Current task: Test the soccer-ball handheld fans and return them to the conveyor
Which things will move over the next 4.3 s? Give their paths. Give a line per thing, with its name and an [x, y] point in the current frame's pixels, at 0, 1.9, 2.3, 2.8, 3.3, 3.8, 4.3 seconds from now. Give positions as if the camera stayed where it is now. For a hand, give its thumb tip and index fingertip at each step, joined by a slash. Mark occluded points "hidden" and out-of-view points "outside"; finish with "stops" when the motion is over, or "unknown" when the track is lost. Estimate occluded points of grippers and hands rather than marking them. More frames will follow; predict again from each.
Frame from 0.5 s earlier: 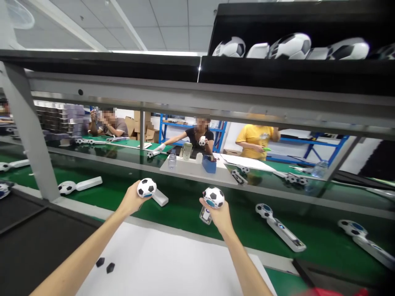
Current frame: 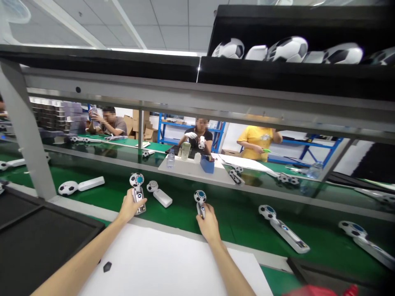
soccer-ball handheld fan: [138, 192] [165, 203] stops
soccer-ball handheld fan: [201, 204] [259, 224] stops
soccer-ball handheld fan: [159, 194] hidden [250, 189] [232, 186] [208, 189] [197, 192] [197, 194]
soccer-ball handheld fan: [81, 186] [107, 184] [94, 207] hidden [135, 188] [147, 189] [142, 189]
left hand: [145, 196]/[139, 190] [118, 175]/[118, 169] [108, 200]/[108, 199] [148, 175]/[156, 162] [156, 214]/[159, 183] [162, 217]/[165, 191] [167, 209]/[162, 187]

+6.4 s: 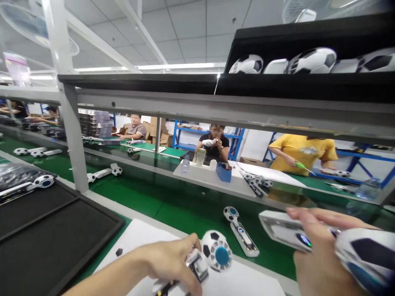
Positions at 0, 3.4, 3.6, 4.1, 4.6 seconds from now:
soccer-ball handheld fan: [330, 245] outside outside outside outside
soccer-ball handheld fan: [196, 267] hidden hidden hidden outside
right hand: [295, 211]/[313, 220] outside/[190, 290] outside/[192, 295] outside/[181, 292] outside

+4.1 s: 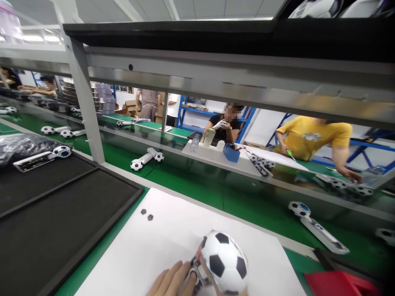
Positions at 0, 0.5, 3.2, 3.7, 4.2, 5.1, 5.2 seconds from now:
soccer-ball handheld fan: [222, 263] [218, 252] hidden [330, 193] [304, 188] [314, 175] [314, 175]
soccer-ball handheld fan: hidden [190, 280] [264, 241] [277, 213] [256, 161] [193, 159] [190, 161]
soccer-ball handheld fan: [141, 161] [141, 161] [141, 161] [141, 161] [141, 161] [141, 161] [220, 167]
soccer-ball handheld fan: [156, 155] [156, 155] [156, 155] [156, 155] [156, 155] [220, 160] [218, 159]
right hand: [202, 259]/[207, 240] [201, 250]/[204, 246] unknown

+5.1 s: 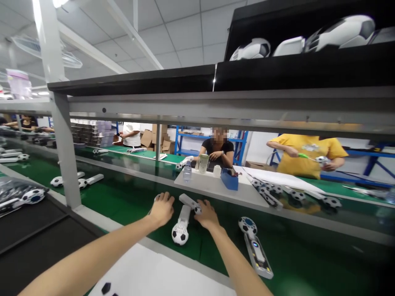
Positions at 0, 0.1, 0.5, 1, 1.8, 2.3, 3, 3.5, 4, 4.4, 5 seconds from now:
soccer-ball handheld fan: [157, 206] [263, 268] stops
soccer-ball handheld fan: [181, 225] [182, 224] [182, 221] [155, 237] hidden hidden [136, 222] [143, 222] [156, 216] [163, 213] [169, 214]
soccer-ball handheld fan: [192, 204] [191, 203] [214, 223] [219, 249] [215, 241] [217, 215] [207, 211] [210, 212] [209, 212] [208, 215] [210, 221]
left hand: [174, 208]/[172, 201] [187, 212]/[183, 206] [202, 209]/[199, 200] [177, 221]/[176, 216] [187, 201]/[190, 202] [181, 206]/[186, 208] [182, 207]/[186, 212] [186, 218]/[187, 208] [188, 231]/[191, 204] [189, 238]/[186, 189] [185, 238]/[193, 206]
right hand: [197, 209]/[199, 202] [195, 209]/[197, 205] [214, 206]/[220, 200] [223, 244]/[224, 245] [234, 218]/[228, 210] [234, 214]/[239, 199] [228, 213]/[233, 200] [226, 215]/[228, 202] [224, 216]/[232, 196] [216, 222]/[224, 195] [215, 233]/[216, 196]

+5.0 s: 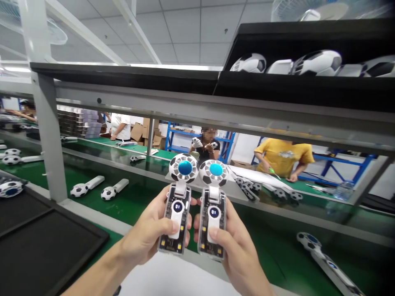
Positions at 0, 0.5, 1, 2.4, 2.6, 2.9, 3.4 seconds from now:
soccer-ball handheld fan: [178, 204] [178, 201] [178, 202] hidden hidden [151, 203] [164, 218]
soccer-ball handheld fan: [214, 209] [212, 208] [216, 207] hidden [225, 216] [211, 216] [231, 225]

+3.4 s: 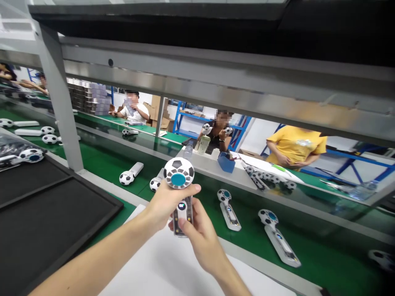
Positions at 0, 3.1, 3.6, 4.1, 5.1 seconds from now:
soccer-ball handheld fan: [158, 180] hidden hidden hidden [188, 176]
soccer-ball handheld fan: [131, 173] [131, 173] [131, 173] [131, 173] [223, 201]

